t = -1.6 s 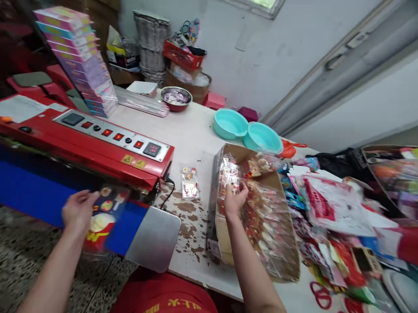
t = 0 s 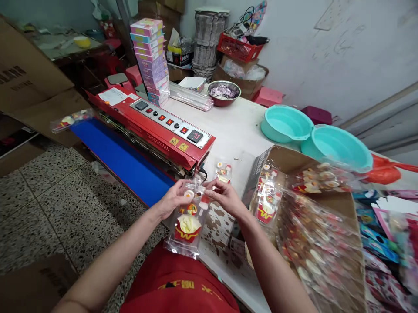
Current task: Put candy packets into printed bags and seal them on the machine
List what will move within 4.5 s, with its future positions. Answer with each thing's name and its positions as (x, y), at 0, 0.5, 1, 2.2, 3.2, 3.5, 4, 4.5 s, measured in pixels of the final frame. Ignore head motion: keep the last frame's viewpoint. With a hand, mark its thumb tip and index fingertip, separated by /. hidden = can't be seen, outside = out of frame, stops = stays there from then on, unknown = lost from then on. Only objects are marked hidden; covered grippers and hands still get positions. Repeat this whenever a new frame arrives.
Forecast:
clear fries-print candy packet: (188, 221) (174, 200) (171, 197) (154, 170) (101, 121) (101, 121) hidden hidden
clear fries-print candy packet: (268, 200) (268, 200) (268, 200) (272, 188) (193, 216) (183, 216) (168, 197) (140, 167)
left hand: (193, 200)/(191, 183) (189, 195)/(184, 175) (187, 181)/(185, 184) (162, 172)/(150, 161) (198, 183)/(199, 182) (193, 177)/(190, 183) (172, 175)/(168, 174) (167, 176)/(154, 166)
right hand: (205, 192)/(207, 189) (201, 196)/(203, 195) (197, 192)/(202, 195) (258, 202)/(286, 206) (211, 190)/(212, 190) (201, 190)/(203, 192) (198, 172)/(203, 172) (255, 186)/(277, 185)

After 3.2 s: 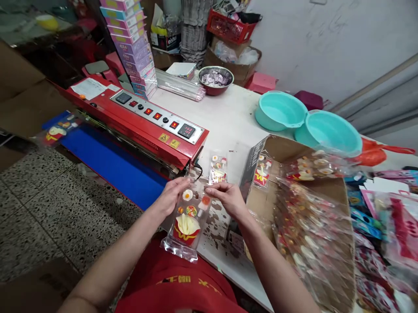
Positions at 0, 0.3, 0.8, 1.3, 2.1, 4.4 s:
clear fries-print candy packet: (187, 221) (177, 221) (160, 201) (126, 171) (126, 171) hidden
clear fries-print candy packet: (263, 170) (263, 170) (263, 170) (265, 167) (227, 210) hidden
left hand: (191, 183)/(192, 181) (186, 176)/(183, 182) (163, 175)/(159, 173) (158, 177)/(144, 167) (215, 217)/(215, 196) (292, 249)/(275, 232)
right hand: (206, 190)/(207, 189) (195, 191)/(198, 191) (192, 170)/(196, 170) (250, 177)/(272, 176) (264, 194)/(275, 178) outside

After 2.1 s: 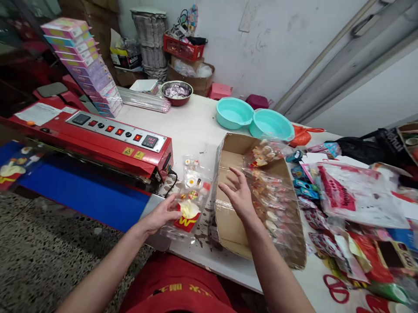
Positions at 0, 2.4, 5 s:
stack of candy packets: (271, 202) (271, 202) (237, 185)
left hand: (184, 213)/(185, 194) (251, 223)/(240, 214) unknown
right hand: (219, 183)/(228, 168) (310, 266)/(320, 269) (241, 226)/(253, 198)

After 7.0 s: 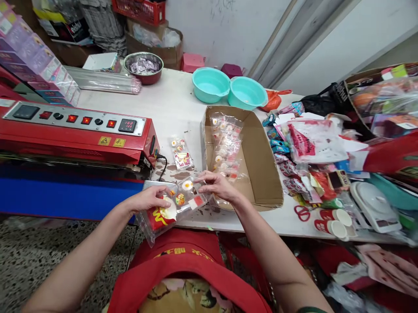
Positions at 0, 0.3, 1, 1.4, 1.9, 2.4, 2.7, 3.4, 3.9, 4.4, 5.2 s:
clear fries-print candy packet: (171, 207) (155, 209) (151, 211) (136, 217) (123, 225) (115, 208) (107, 206) hidden hidden outside hidden
clear fries-print candy packet: hidden hidden hidden hidden (216, 181) (216, 181) (216, 181) (230, 175) (177, 199) (149, 215) hidden
clear fries-print candy packet: hidden hidden hidden hidden hidden hidden hidden hidden (209, 183) (209, 183) (219, 178)
left hand: (172, 205)/(175, 196) (164, 208)/(170, 199) (159, 210)/(162, 200) (152, 214)/(156, 200) (150, 178)/(150, 181) (132, 179)/(130, 178) (103, 179)/(95, 180) (179, 183)/(177, 174) (184, 182)/(181, 169) (150, 172)/(149, 177) unknown
right hand: (198, 191)/(195, 184) (186, 196)/(184, 191) (183, 186)/(185, 188) (178, 184)/(182, 188) (163, 185)/(168, 184) (146, 169)/(155, 166) (170, 170)/(180, 158) (256, 165)/(257, 165) (197, 170)/(200, 170) (161, 180)/(166, 176) (220, 179)/(233, 173)

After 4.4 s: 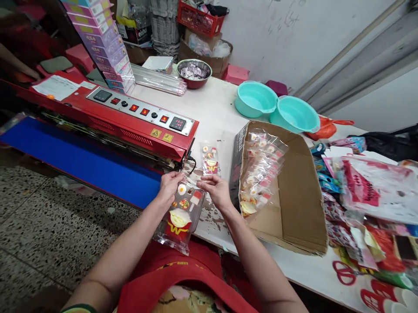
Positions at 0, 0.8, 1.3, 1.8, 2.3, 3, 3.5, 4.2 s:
clear fries-print candy packet: (253, 200) (254, 198) (251, 196) (279, 197) (236, 204) (179, 211) (154, 192) (111, 157)
clear fries-print candy packet: hidden hidden hidden hidden (249, 200) (249, 200) (249, 200) (263, 191)
right hand: (197, 183)/(201, 180) (252, 199)/(267, 196) (248, 206)/(257, 207) (273, 205)/(277, 202) (250, 193)/(257, 177) (194, 182)/(198, 180) (200, 165)/(205, 160) (290, 192)/(291, 195)

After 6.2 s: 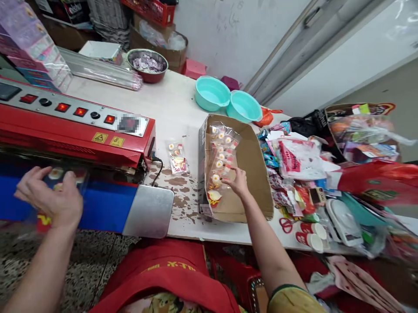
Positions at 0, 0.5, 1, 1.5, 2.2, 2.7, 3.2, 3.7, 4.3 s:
clear fries-print candy packet: (216, 189) (231, 179) (169, 198) (139, 210) (145, 202) (152, 205) (148, 205) (151, 202) (152, 205)
right hand: (223, 179)/(230, 169) (255, 177)/(260, 180) (204, 175)/(198, 178) (164, 193)/(172, 192) (169, 187)/(173, 184) (158, 199)/(157, 197) (162, 207)/(156, 209) (157, 201)/(158, 203) (163, 202)/(165, 205)

